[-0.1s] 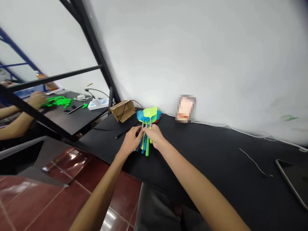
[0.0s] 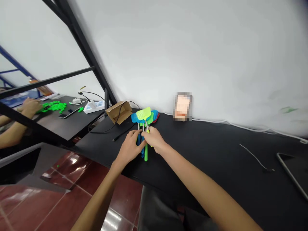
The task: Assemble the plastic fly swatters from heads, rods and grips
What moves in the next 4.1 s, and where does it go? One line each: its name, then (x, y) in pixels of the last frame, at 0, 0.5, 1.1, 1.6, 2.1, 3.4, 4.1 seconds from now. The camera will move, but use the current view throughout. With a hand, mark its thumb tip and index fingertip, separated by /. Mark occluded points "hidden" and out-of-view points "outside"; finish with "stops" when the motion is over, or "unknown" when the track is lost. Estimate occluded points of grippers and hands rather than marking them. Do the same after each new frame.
yellow-green swatter head: (143, 114) (152, 119) (145, 111) (180, 106) (160, 106) (215, 132) (236, 117)
silver metal rod: (147, 126) (149, 133) (159, 129) (191, 130) (182, 128) hidden (185, 153)
yellow-green plastic grip: (151, 142) (147, 152) (167, 140) (200, 149) (195, 142) hidden (212, 135)
left hand: (144, 137)/(142, 130) (141, 132)/(139, 129) (148, 147)/(147, 138) (197, 133)/(199, 132) (182, 121)/(182, 124) (194, 140)/(192, 148) (197, 139)/(198, 145)
right hand: (141, 131)/(143, 129) (147, 147)/(148, 139) (165, 140)/(160, 136) (198, 141)/(194, 148) (194, 142)/(188, 143) (204, 138)/(200, 146) (236, 122)/(236, 131)

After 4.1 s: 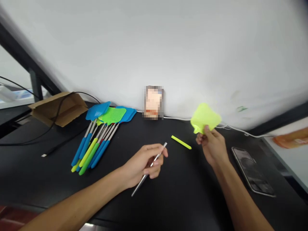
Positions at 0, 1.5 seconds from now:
yellow-green swatter head: (205, 119) (182, 132)
silver metal rod: (149, 169) (152, 142)
left hand: (165, 148)/(166, 157) (153, 144)/(149, 146)
right hand: (205, 125)/(204, 134) (177, 145)/(180, 144)

